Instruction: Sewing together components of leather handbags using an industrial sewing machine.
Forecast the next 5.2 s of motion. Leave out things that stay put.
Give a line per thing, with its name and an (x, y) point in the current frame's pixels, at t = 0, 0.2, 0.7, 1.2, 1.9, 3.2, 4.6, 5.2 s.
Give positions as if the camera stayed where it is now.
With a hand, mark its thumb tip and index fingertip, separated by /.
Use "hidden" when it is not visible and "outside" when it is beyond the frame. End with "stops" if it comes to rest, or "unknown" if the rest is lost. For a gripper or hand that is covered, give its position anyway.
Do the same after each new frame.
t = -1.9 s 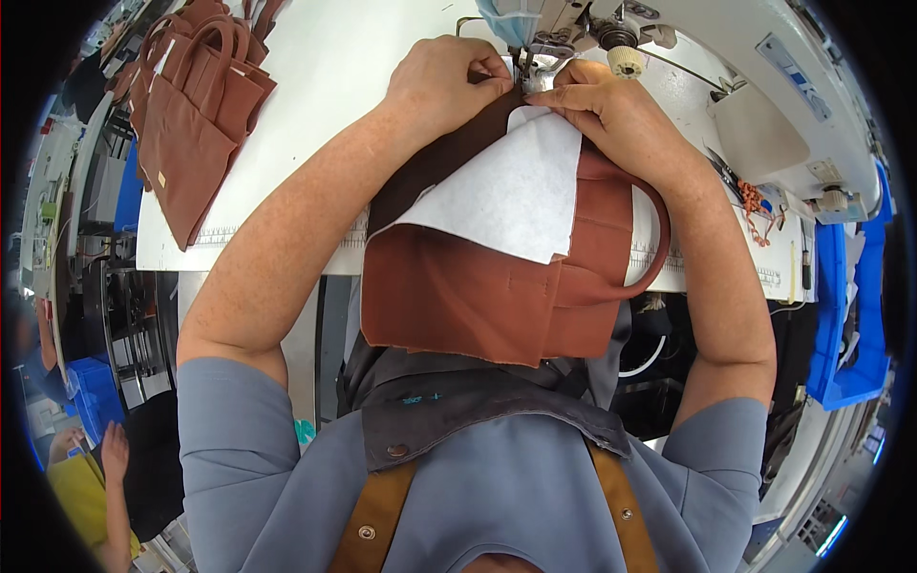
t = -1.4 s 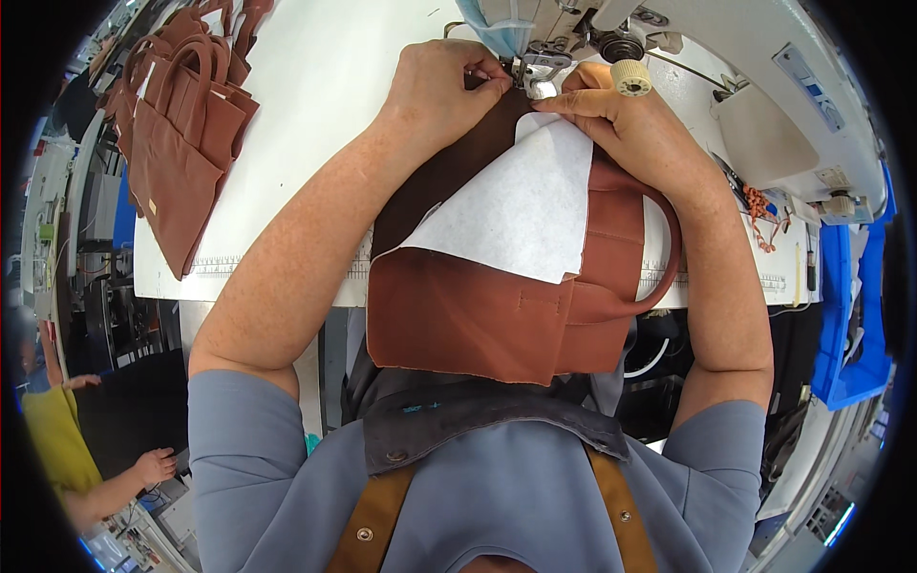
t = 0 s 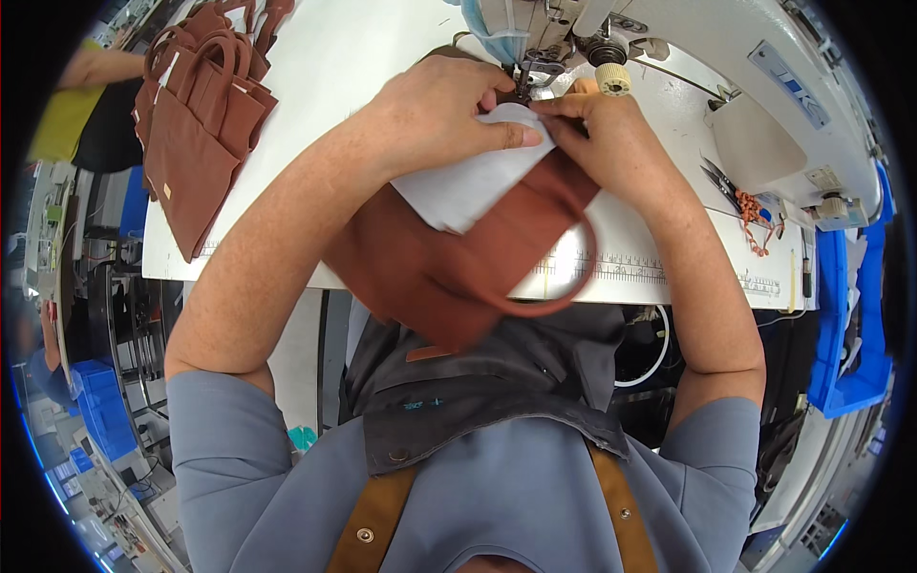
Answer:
brown leather handbag with white lining: (458, 215) (412, 136) (410, 133) (407, 116) (412, 116) (410, 95) (390, 215) (391, 203)
left hand: (515, 134)/(501, 88) (495, 132)/(495, 91) (495, 151)/(502, 116) (477, 125)/(501, 97) (497, 125)/(502, 117) (497, 97)/(504, 87) (496, 149)/(493, 142) (273, 199)/(280, 209)
right hand: (546, 125)/(535, 108) (523, 157)/(518, 126) (531, 158)/(533, 111) (528, 147)/(539, 98) (529, 150)/(537, 126) (617, 54)/(580, 82) (579, 82)/(582, 113) (511, 130)/(480, 143)

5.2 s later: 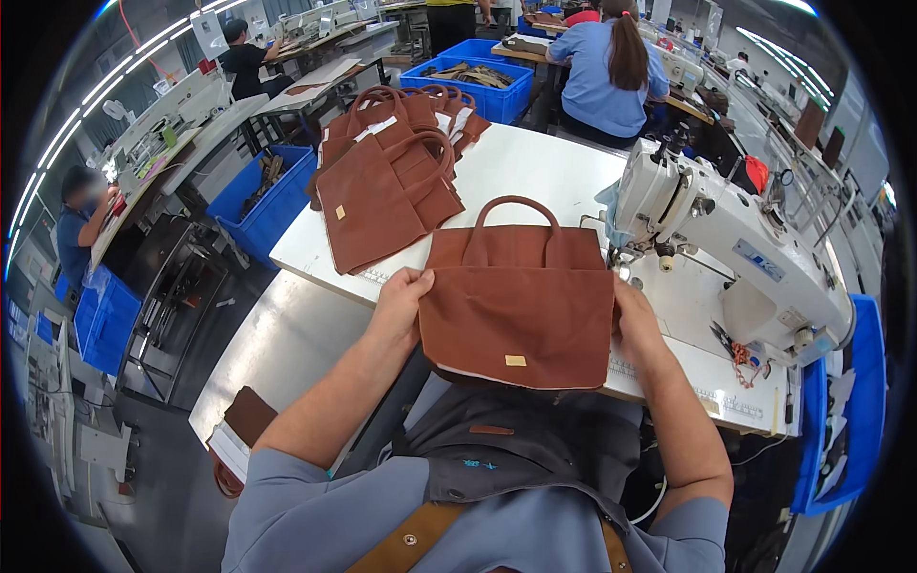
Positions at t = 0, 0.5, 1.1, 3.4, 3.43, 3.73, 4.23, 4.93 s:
brown leather handbag with white lining: (516, 308) (511, 309) (530, 334) (563, 361) (563, 362) (569, 367) (562, 363) (553, 365)
left hand: (432, 270)/(431, 279) (576, 397)/(588, 346) (592, 316)/(574, 296) (552, 329)/(541, 324) (553, 330)/(541, 325) (557, 333)/(547, 331) (560, 321)/(551, 319) (529, 327)/(529, 320)
right hand: (601, 285)/(580, 289) (584, 286)/(570, 280) (588, 307)/(590, 292) (582, 339)/(591, 335) (583, 340)/(593, 337) (592, 345)/(605, 348) (586, 340)/(604, 344) (572, 335)/(591, 342)

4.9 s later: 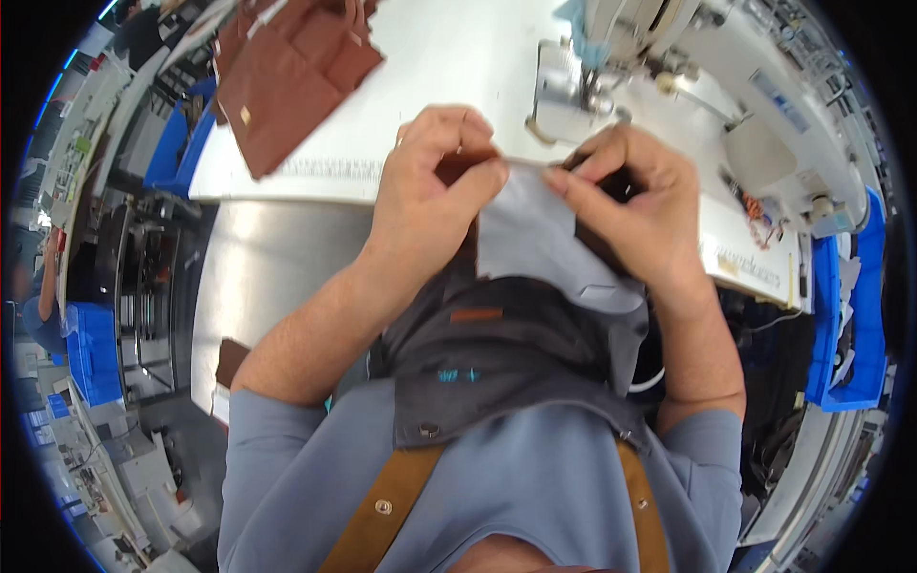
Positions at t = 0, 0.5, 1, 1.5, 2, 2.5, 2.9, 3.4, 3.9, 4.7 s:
brown leather handbag with white lining: (533, 229) (468, 202) (482, 182) (478, 184) (475, 177) (469, 170) (472, 170) (487, 160) stops
left hand: (491, 184)/(489, 174) (536, 127)/(541, 126) (553, 144)/(560, 139) (560, 142)/(570, 124) (560, 144)/(567, 122) (571, 140)/(574, 118) (564, 160)/(564, 131) (550, 173)/(562, 136) (538, 156)/(542, 135) (530, 138)/(548, 125)
right hand: (552, 185)/(581, 194) (554, 169)/(557, 159) (573, 195)/(567, 170) (574, 193)/(567, 169) (573, 193)/(567, 168) (569, 192)/(566, 167) (571, 192)/(572, 176) (571, 196)/(565, 164) (543, 183)/(541, 163) (538, 179)/(542, 157)

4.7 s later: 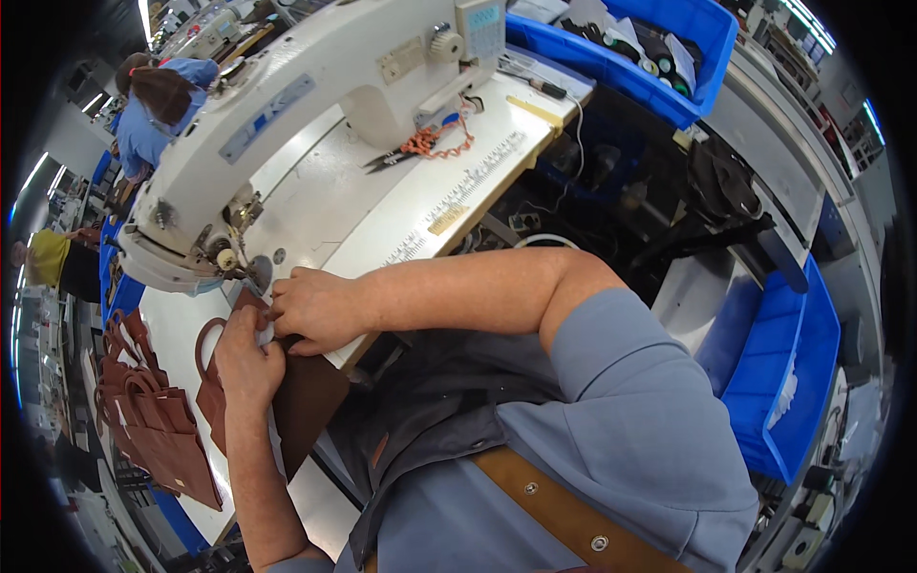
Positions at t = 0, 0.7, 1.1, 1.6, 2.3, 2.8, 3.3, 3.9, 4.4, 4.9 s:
left hand: (264, 344)/(258, 327) (258, 343)/(252, 333) (254, 342)/(250, 324) (282, 336)/(273, 325) (283, 338)/(276, 320) (280, 331)/(275, 312) (277, 331)/(268, 308) (271, 336)/(271, 318) (272, 331)/(262, 314) (271, 330)/(263, 309)
right hand: (300, 352)/(287, 336) (292, 358)/(282, 338) (294, 353)/(285, 335) (310, 350)/(295, 333) (312, 339)/(297, 326) (309, 332)/(295, 317) (306, 327)/(290, 315) (304, 332)/(291, 317) (298, 326)/(283, 314) (296, 319)/(281, 307)

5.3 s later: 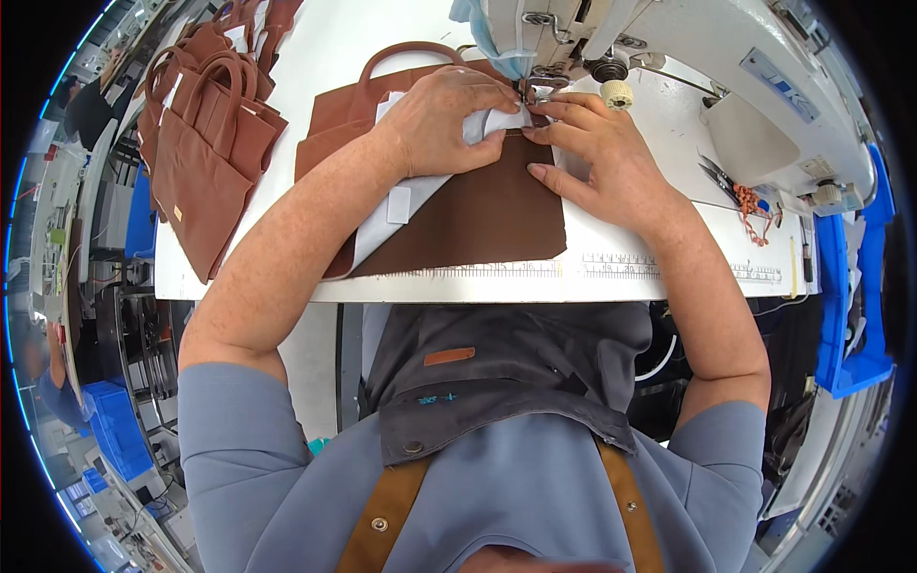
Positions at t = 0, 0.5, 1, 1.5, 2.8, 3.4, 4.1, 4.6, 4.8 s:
brown leather handbag with white lining: (433, 175) (429, 167) (431, 167) (431, 167) (427, 132) (449, 87) (462, 90) (442, 60) (453, 62)
left hand: (494, 133)/(512, 110) (486, 124)/(509, 105) (488, 123)/(510, 107) (489, 122)/(506, 104) (502, 101)/(500, 93) (548, 45)/(510, 26) (437, 69)/(434, 66) (403, 36)/(414, 28) (417, 34)/(427, 24)
right hand: (542, 168)/(537, 135) (536, 168)/(537, 137) (538, 167)/(540, 137) (537, 162)/(537, 134) (537, 143)/(541, 117) (550, 139)/(543, 115) (517, 136)/(518, 117) (491, 116)/(492, 101) (497, 115)/(499, 99)

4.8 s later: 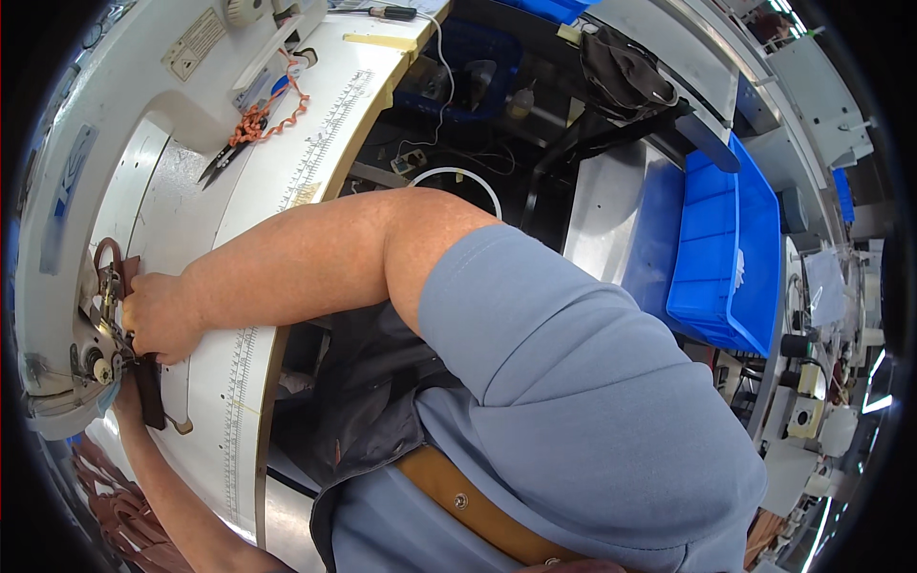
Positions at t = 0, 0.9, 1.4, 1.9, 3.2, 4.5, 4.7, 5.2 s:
brown leather handbag with white lining: (136, 351) (190, 479) (251, 490) (246, 498) outside outside stops
brown leather handbag with gold tag: (136, 533) (136, 533) (136, 533) (136, 533) (136, 533) (136, 533) (136, 533) (181, 563)
left hand: (118, 354)/(113, 340) (142, 446)/(162, 462) (185, 481)/(184, 481) (188, 523)/(176, 510) outside outside outside (143, 492)/(130, 497)
right hand: (163, 360)/(155, 348) (165, 345)/(161, 331) (197, 440)/(194, 416) (196, 484)/(184, 465) (194, 360)/(182, 352) (207, 355)/(197, 350) (215, 371)/(203, 369) (219, 417)/(209, 423)

